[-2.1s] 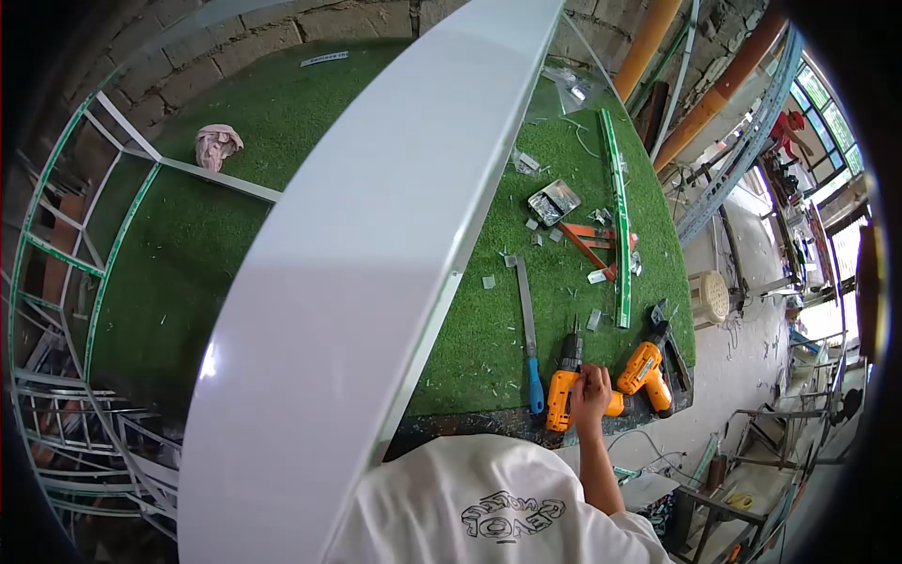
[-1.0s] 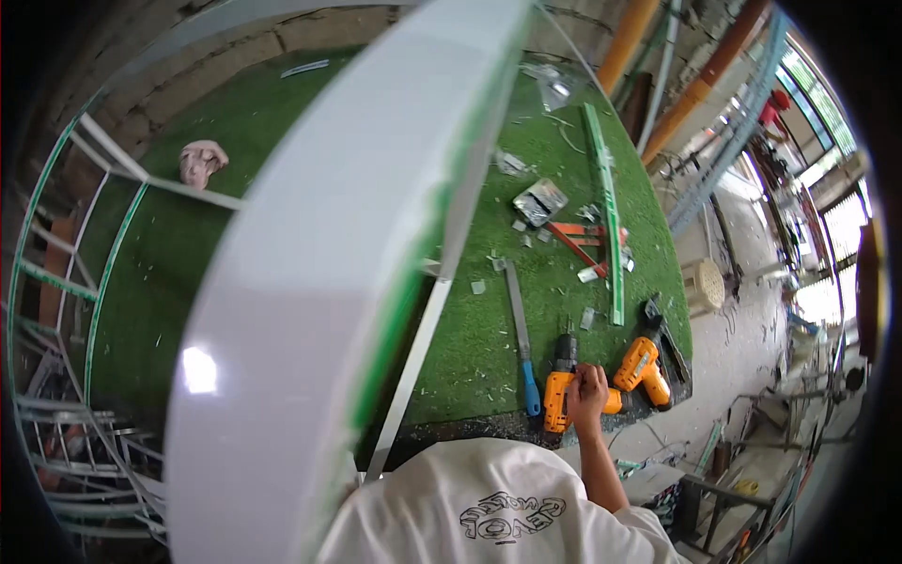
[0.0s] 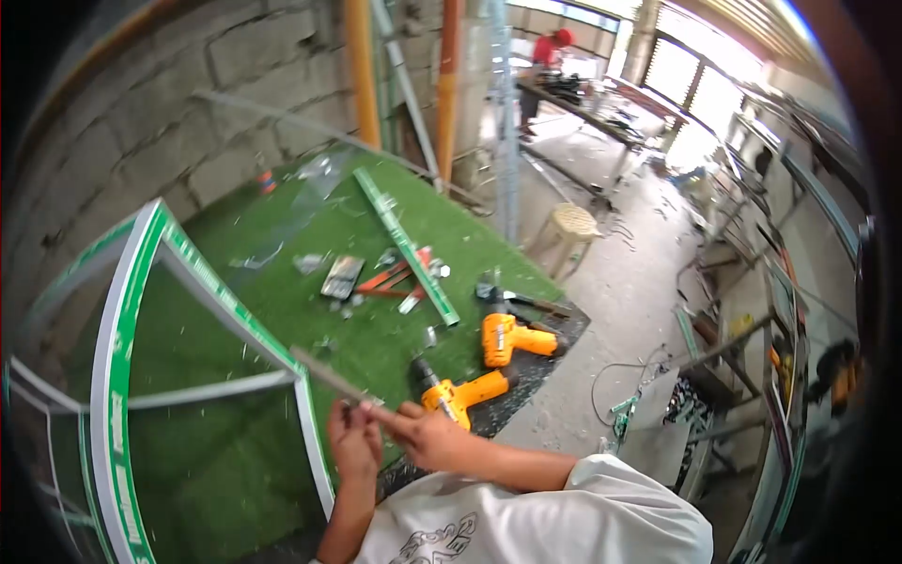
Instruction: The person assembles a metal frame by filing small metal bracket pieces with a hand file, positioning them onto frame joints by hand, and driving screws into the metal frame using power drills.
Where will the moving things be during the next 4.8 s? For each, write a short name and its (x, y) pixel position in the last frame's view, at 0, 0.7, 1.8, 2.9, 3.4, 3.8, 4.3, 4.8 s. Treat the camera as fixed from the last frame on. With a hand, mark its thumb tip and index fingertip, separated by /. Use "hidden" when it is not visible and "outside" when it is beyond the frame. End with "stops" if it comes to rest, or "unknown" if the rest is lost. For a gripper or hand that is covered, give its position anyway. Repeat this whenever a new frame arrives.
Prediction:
hand file with blue handle: (355, 396) (342, 440) (336, 440) (370, 420) (365, 433) (365, 433) hidden hidden
small metal bracket: (350, 407) (275, 417) (312, 433) (263, 393) (269, 388) (273, 384) (278, 380) (278, 377)
orange cordless drill: (451, 396) (451, 396) (451, 396) (451, 396) (451, 396) (451, 396) (492, 379) (375, 292)
left hand: (351, 407)/(344, 394) (272, 423)/(271, 409) (302, 440)/(291, 422) (264, 400)/(262, 398) (282, 382)/(277, 375) stops
right hand: (395, 439)/(368, 402) (391, 473)/(352, 447) (391, 467)/(350, 444) (399, 433)/(382, 413) (424, 404)/(415, 392) (462, 391)/(453, 380) (473, 406)/(447, 378) (374, 321)/(356, 297)

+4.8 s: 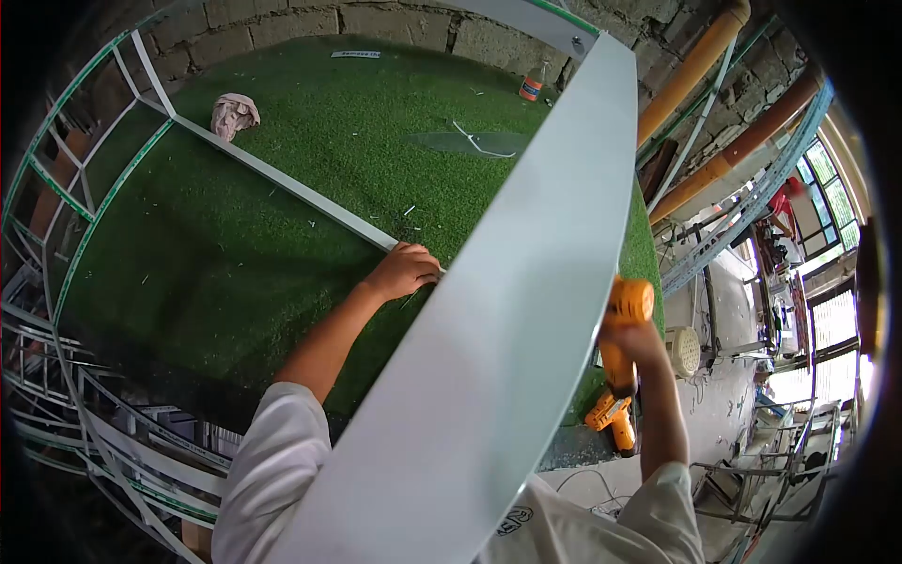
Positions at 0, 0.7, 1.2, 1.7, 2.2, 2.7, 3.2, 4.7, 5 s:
orange cordless drill: (624, 317) (487, 216) hidden hidden hidden (518, 311) stops
orange cordless drill: (610, 413) (610, 413) (610, 413) (614, 401) (561, 316) (475, 202) (473, 206) hidden hidden
right hand: (597, 334)/(597, 298) (510, 251)/(500, 232) (581, 375)/(594, 339) (604, 416)/(636, 387) (576, 229)/(567, 202) (490, 222)/(481, 221) (484, 224)/(482, 230) unknown

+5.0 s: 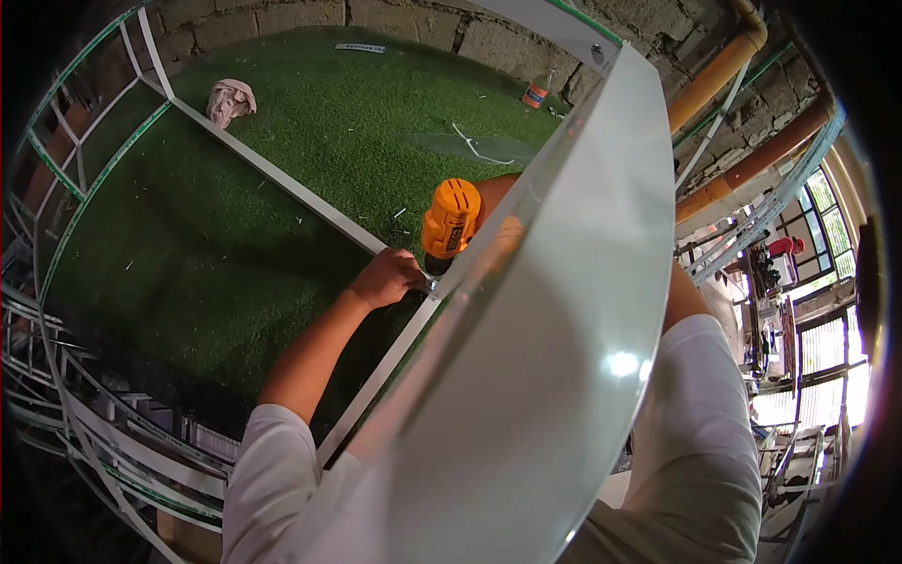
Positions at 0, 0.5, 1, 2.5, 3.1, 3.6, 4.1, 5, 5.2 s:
orange cordless drill: (506, 325) (506, 325) (506, 325) (506, 325) (506, 325) (506, 325) (506, 325) (505, 334) (519, 340)
orange cordless drill: hidden hidden hidden (561, 417) (538, 435) stops
left hand: (422, 287)/(421, 284) (421, 287)/(420, 284) (421, 288)/(419, 284) (418, 289)/(423, 282) (399, 283)/(420, 278) (392, 294)/(407, 280) (381, 310)/(375, 284) (432, 374)/(436, 355) (486, 335)/(495, 316)

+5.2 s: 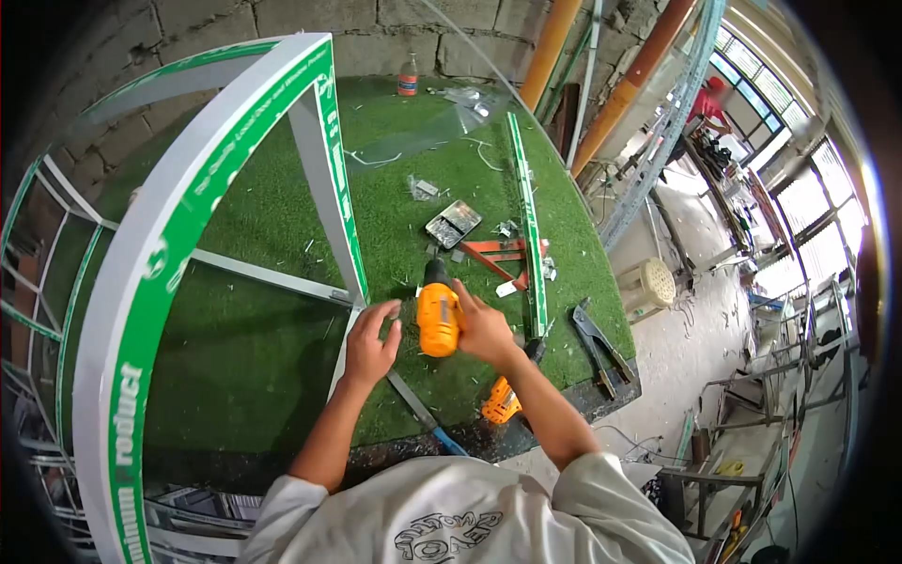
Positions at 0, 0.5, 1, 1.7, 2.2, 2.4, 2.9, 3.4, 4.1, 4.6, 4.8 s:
small metal bracket: (340, 296) (341, 298) hidden hidden (337, 328) stops
orange cordless drill: (443, 316) (433, 333) (425, 343) stops
left hand: (397, 324)/(396, 304) (331, 301)/(331, 285) (341, 304)/(340, 296) (359, 362)/(335, 343) (351, 390)/(335, 373) (344, 361)/(325, 346) (336, 339)/(334, 318) (334, 332)/(335, 322) stops
right hand: (458, 336)/(459, 284) (460, 342)/(443, 300) (492, 376)/(497, 348) (489, 385)/(490, 364) (525, 400)/(521, 383) (526, 401)/(523, 381) (513, 412)/(529, 368) (516, 407)/(529, 367) (517, 407)/(534, 369) (516, 407)/(530, 366) (500, 391)/(500, 352)

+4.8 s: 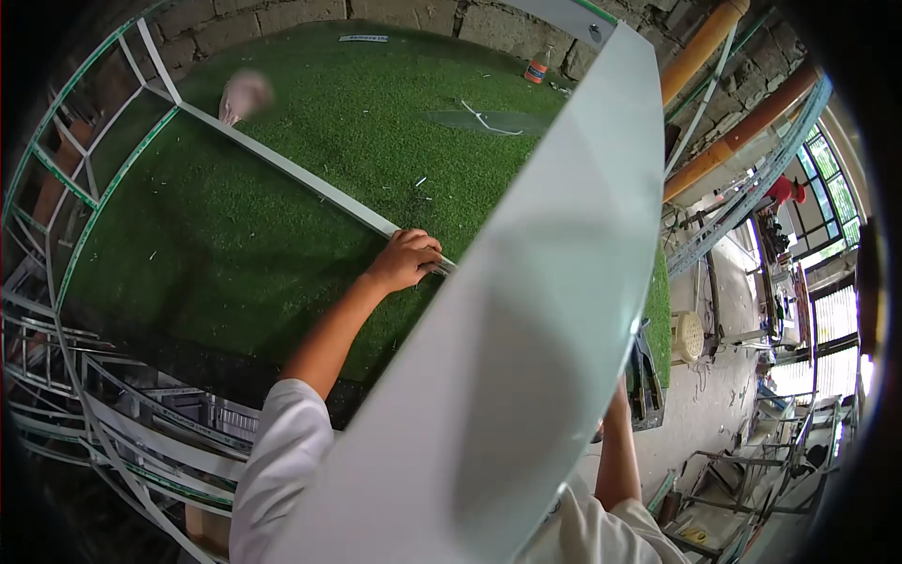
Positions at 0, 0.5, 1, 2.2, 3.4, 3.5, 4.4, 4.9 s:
orange cordless drill: hidden hidden hidden (560, 387) (572, 378) (572, 379) (549, 216) (550, 226)
left hand: (434, 269)/(438, 263) (417, 262)/(425, 262) (431, 275)/(435, 267) (430, 265)/(432, 258) stops
right hand: (576, 371)/(588, 335) (451, 261)/(448, 258) (450, 264)/(447, 263) (458, 267)/(450, 257) (571, 404)/(600, 368) (570, 398)/(601, 367) (508, 208)/(496, 204) (476, 223)/(471, 224)

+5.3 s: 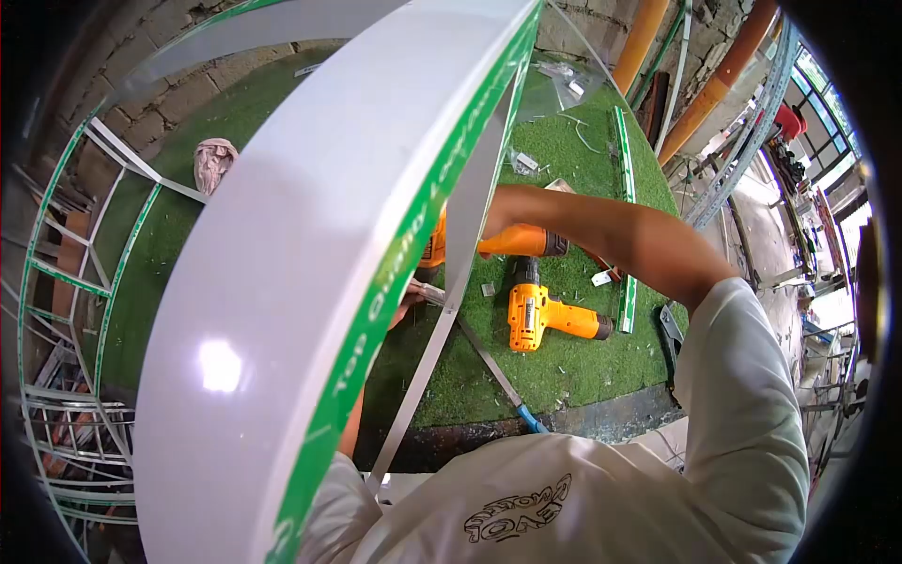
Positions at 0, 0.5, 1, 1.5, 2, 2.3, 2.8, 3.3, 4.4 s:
orange cordless drill: (451, 237) (442, 233) (430, 232) (434, 234) (420, 236) (420, 237) (421, 236) (517, 190) (637, 381)
left hand: (422, 298)/(422, 291) (426, 301)/(422, 292) (426, 298)/(422, 292) (426, 299)/(425, 293) (420, 298)/(419, 292) (420, 298)/(420, 292) (420, 298)/(421, 292) (422, 298)/(423, 292) (412, 331)/(413, 319)
right hand: (446, 263)/(445, 261) (444, 264)/(444, 260) (443, 260)/(444, 257) (445, 264)/(448, 258) (451, 260)/(443, 255) (452, 261)/(446, 255) (455, 261)/(445, 256) (517, 239)/(489, 210) (549, 328)/(543, 283)

